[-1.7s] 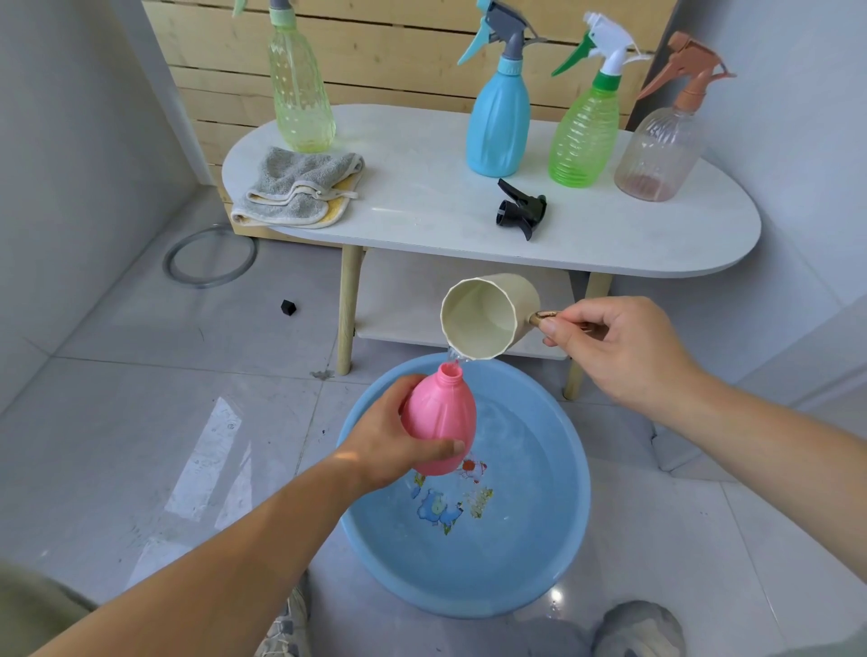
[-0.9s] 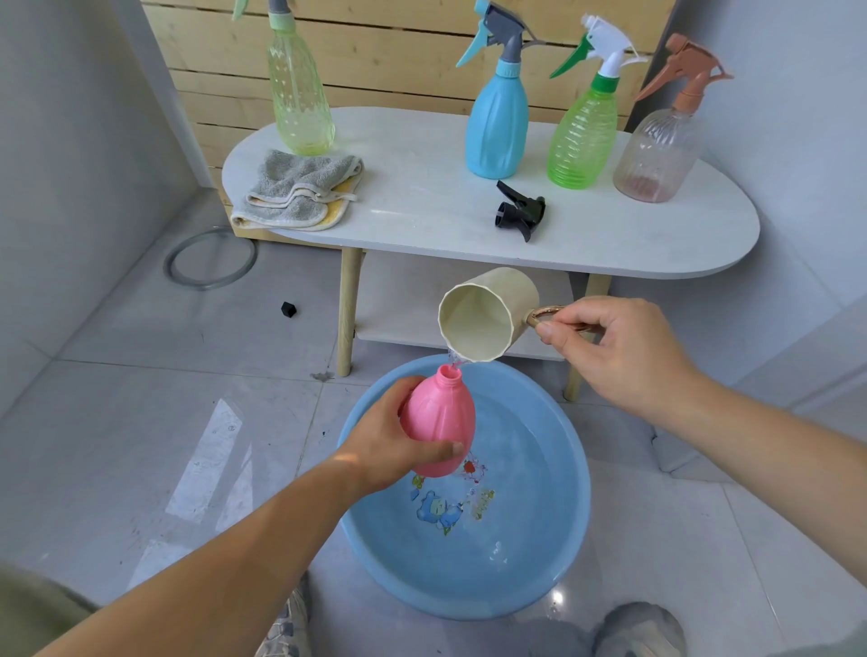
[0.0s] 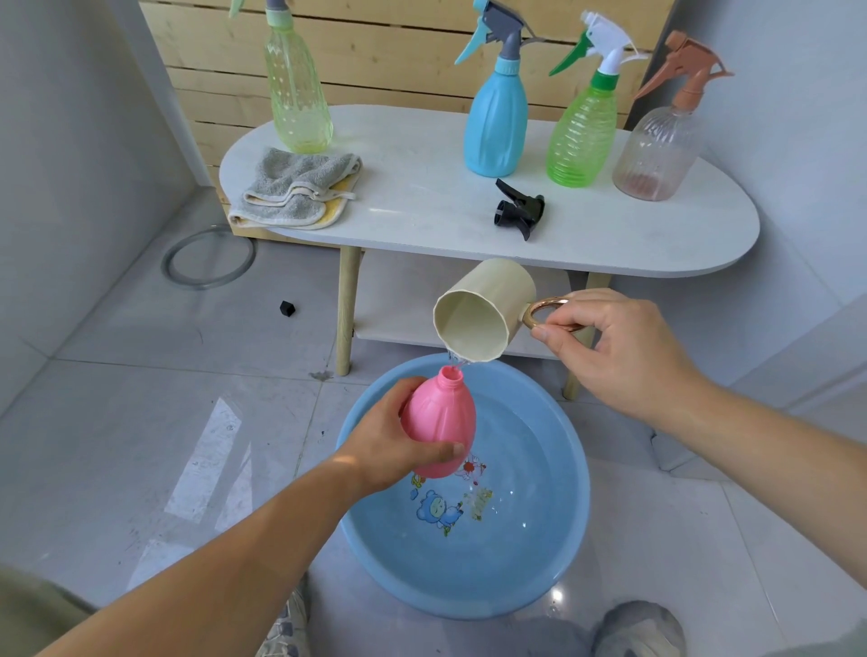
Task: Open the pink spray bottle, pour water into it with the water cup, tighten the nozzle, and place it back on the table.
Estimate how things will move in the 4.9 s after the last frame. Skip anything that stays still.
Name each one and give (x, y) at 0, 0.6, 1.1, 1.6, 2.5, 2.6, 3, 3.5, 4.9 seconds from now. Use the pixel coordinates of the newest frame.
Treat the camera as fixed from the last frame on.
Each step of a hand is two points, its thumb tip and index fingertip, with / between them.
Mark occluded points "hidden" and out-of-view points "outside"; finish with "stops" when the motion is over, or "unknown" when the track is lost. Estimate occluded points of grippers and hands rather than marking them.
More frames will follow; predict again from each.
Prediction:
pink spray bottle body: (440, 420) (441, 421) (440, 420) (435, 433) (429, 438) (429, 439) (426, 437) (420, 437) (443, 426)
cream cup with metal ring handle: (484, 310) (479, 308) (468, 306) (479, 357) (457, 413) (457, 413) (460, 417) (464, 380) (486, 342)
left hand: (463, 453)/(439, 385) (464, 455)/(440, 383) (461, 452)/(437, 381) (457, 465)/(432, 394) (449, 465)/(428, 415) (449, 465)/(429, 415) (445, 465)/(425, 413) (439, 468)/(420, 409) (465, 458)/(442, 394)
right hand: (538, 329)/(540, 342) (535, 333)/(544, 344) (528, 335)/(537, 338) (516, 359)/(519, 383) (480, 435)/(497, 443) (481, 435)/(498, 444) (483, 432)/(505, 445) (504, 384)/(506, 400) (545, 338)/(547, 370)

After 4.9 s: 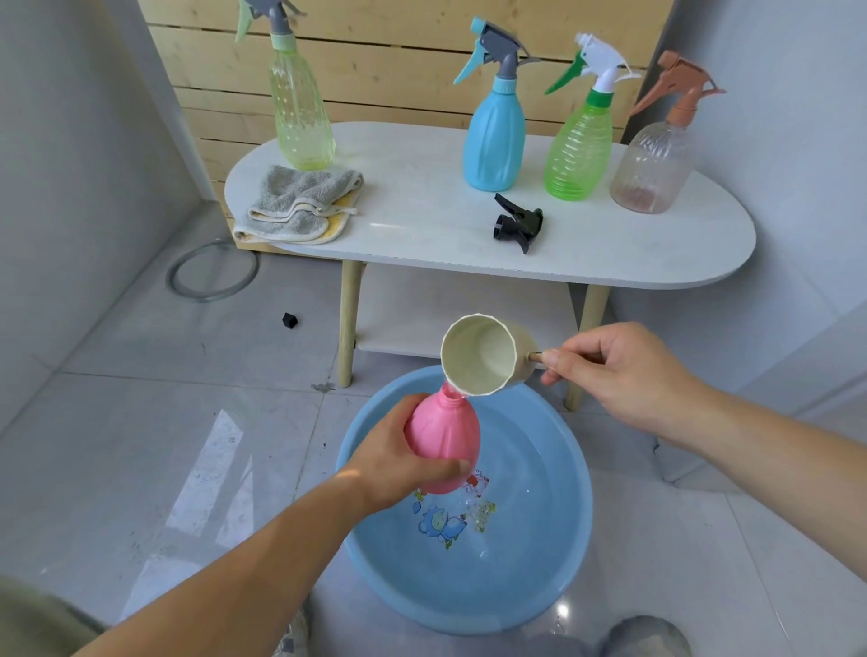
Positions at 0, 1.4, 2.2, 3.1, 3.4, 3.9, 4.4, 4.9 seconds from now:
pink spray bottle body: (444, 438) (442, 437) (441, 438) (437, 442) (439, 440) (449, 427) (471, 330) (525, 290)
cream cup with metal ring handle: (486, 355) (494, 342) (494, 340) (520, 417) (531, 397) (546, 357) (723, 188) (698, 182)
left hand: (466, 470)/(443, 406) (466, 469)/(442, 402) (463, 468)/(440, 403) (458, 472)/(436, 408) (459, 470)/(438, 409) (471, 465)/(451, 390) (493, 376)/(470, 291) (549, 331)/(527, 253)
right hand: (544, 350)/(546, 383) (543, 346)/(543, 367) (538, 347)/(535, 362) (538, 416)/(566, 435) (543, 425)/(564, 430) (555, 385)/(569, 389) (717, 209)/(697, 235) (722, 202)/(704, 217)

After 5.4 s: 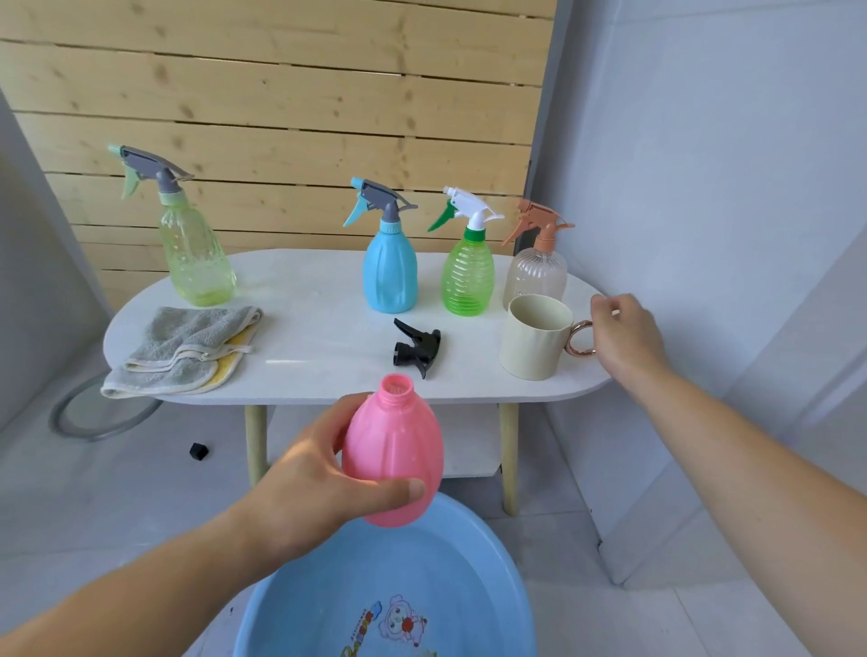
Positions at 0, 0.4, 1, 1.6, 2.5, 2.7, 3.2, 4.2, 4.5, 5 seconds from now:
pink spray bottle body: (393, 451) (374, 449) (323, 433) (315, 438) (350, 439) (340, 393) (347, 329) (357, 325) stops
black spray nozzle: (419, 348) (419, 348) (406, 302) (448, 221) (321, 324) (315, 277) (334, 242) (334, 238) (338, 238) (343, 237)
left hand: (416, 502)/(399, 404) (397, 499)/(379, 404) (347, 474)/(331, 391) (345, 476)/(320, 399) (376, 471)/(358, 389) (367, 415)/(347, 351) (369, 340)/(350, 297) (378, 352)/(344, 290) stops
right hand: (599, 298)/(597, 313) (419, 314)/(427, 314) (389, 328)/(393, 313) (427, 305)/(418, 262) (371, 359)/(320, 301) (334, 319)/(326, 294) (348, 275)/(341, 266) (347, 274)/(341, 263) (350, 274)/(348, 265) (353, 272)/(352, 265)

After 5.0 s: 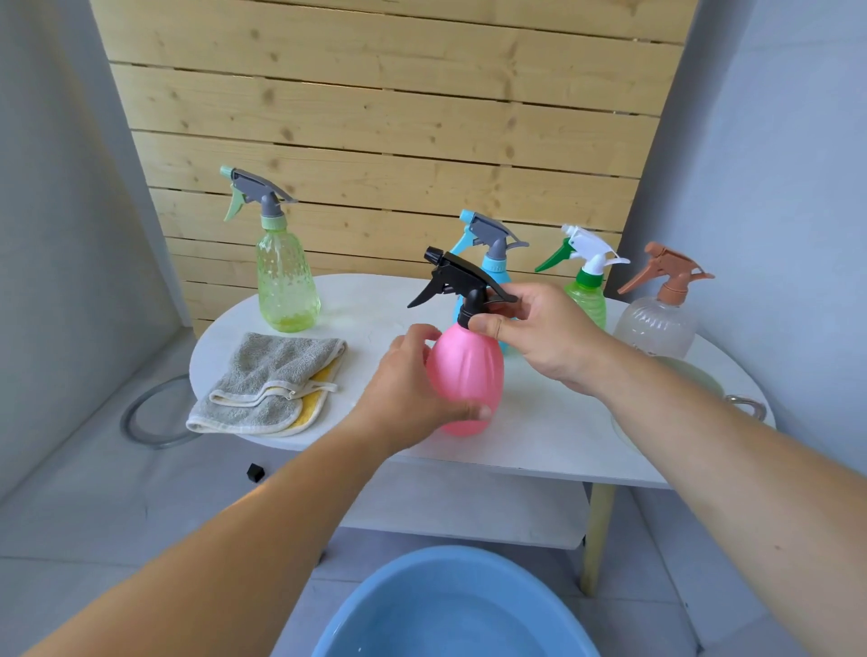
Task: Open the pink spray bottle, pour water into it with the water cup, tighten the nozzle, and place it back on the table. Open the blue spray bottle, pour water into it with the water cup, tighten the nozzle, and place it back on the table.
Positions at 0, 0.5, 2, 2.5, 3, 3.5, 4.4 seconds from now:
pink spray bottle body: (466, 378) (466, 377) (395, 305) (378, 296) stops
black spray nozzle: (462, 280) (461, 280) (387, 221) (365, 221) stops
blue spray bottle body: (492, 309) (492, 309) (492, 309) (492, 309) (492, 309) (494, 324) (573, 533)
grey and blue spray nozzle: (488, 234) (488, 234) (488, 234) (488, 234) (488, 234) (516, 238) (666, 347)
left hand: (490, 416)/(447, 333) (498, 413)/(447, 333) (407, 335)/(377, 285) (387, 319)/(362, 278) (445, 315)/(430, 291) (511, 345)/(475, 283) (597, 585)/(544, 436)
right hand: (467, 320)/(464, 311) (465, 318)/(464, 309) (434, 284)/(405, 289) (405, 268)/(399, 273) (513, 280)/(504, 284) (514, 281)/(510, 276) (645, 407)/(594, 394)

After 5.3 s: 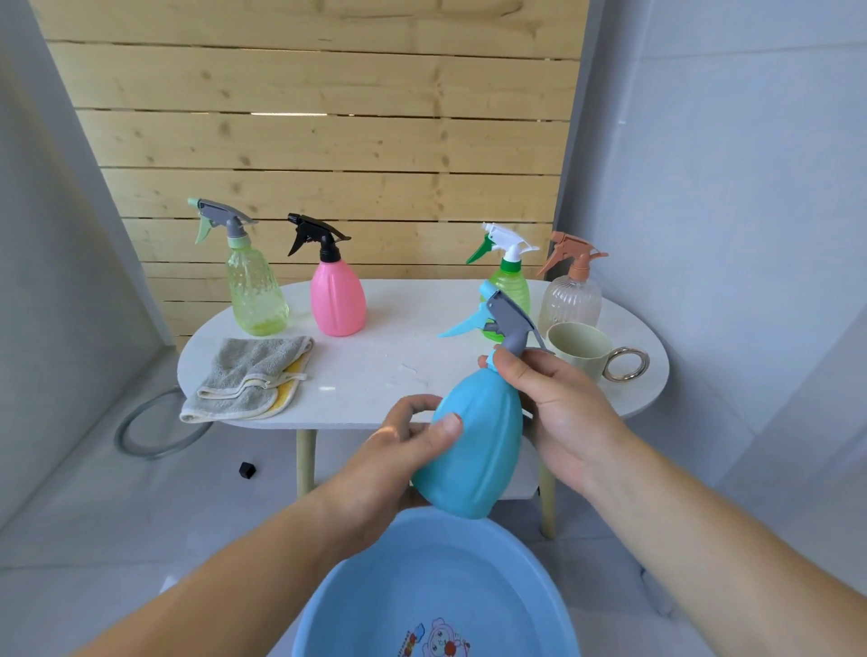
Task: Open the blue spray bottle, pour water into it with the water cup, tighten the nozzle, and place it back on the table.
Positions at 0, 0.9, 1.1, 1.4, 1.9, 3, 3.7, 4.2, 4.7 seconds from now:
cream cup with metal ring handle: (578, 351) (578, 351) (578, 351) (578, 351) (578, 351) (578, 351) (572, 363) (555, 389) (480, 571)
blue spray bottle body: (471, 443) (468, 429) (467, 434) (471, 437) (420, 446) (416, 445) (480, 452) (463, 492) (402, 582)
grey and blue spray nozzle: (501, 317) (512, 312) (511, 312) (505, 314) (552, 276) (471, 367) (479, 367) stops
left hand: (475, 419)/(462, 412) (457, 405)/(472, 419) (421, 398)/(461, 424) (455, 399)/(466, 429) (444, 453)/(424, 440) (440, 457)/(409, 438) (505, 468)/(479, 444) (477, 529)/(467, 469) (424, 624)/(396, 545)
right hand: (490, 356)/(483, 360) (502, 344)/(495, 346) (500, 350)/(492, 349) (491, 350)/(488, 352) (529, 295)/(537, 292) (481, 350)/(490, 359) (626, 354)/(622, 358) (609, 394)/(609, 414) (513, 564)/(522, 592)

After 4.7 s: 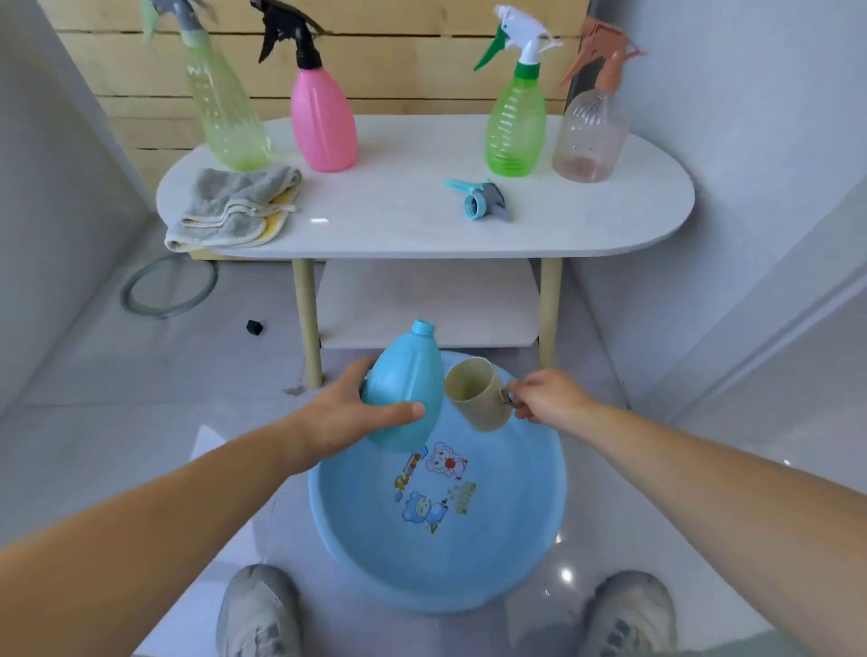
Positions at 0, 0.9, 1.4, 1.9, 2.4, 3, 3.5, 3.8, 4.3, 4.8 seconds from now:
cream cup with metal ring handle: (478, 394) (442, 413) (444, 415) (434, 392) (441, 279) (436, 216) (426, 204) (425, 202) (428, 195) (436, 189)
blue spray bottle body: (404, 389) (393, 458) (395, 463) (378, 435) (369, 361) (393, 348) (400, 355) stops
left hand: (424, 415)/(398, 365) (412, 473)/(390, 445) (412, 478)/(393, 450) (402, 462)/(371, 419) (383, 406)/(360, 333) (411, 396)/(394, 315) (418, 404)/(403, 315) stops
right hand: (510, 387)/(516, 408) (463, 440)/(484, 452) (464, 441)/(484, 449) (466, 389)/(474, 413) (510, 270)/(513, 315) (526, 220)/(525, 274) (519, 216)/(518, 265) (518, 215)/(518, 262) (518, 208)/(522, 257) (525, 210)/(524, 249)

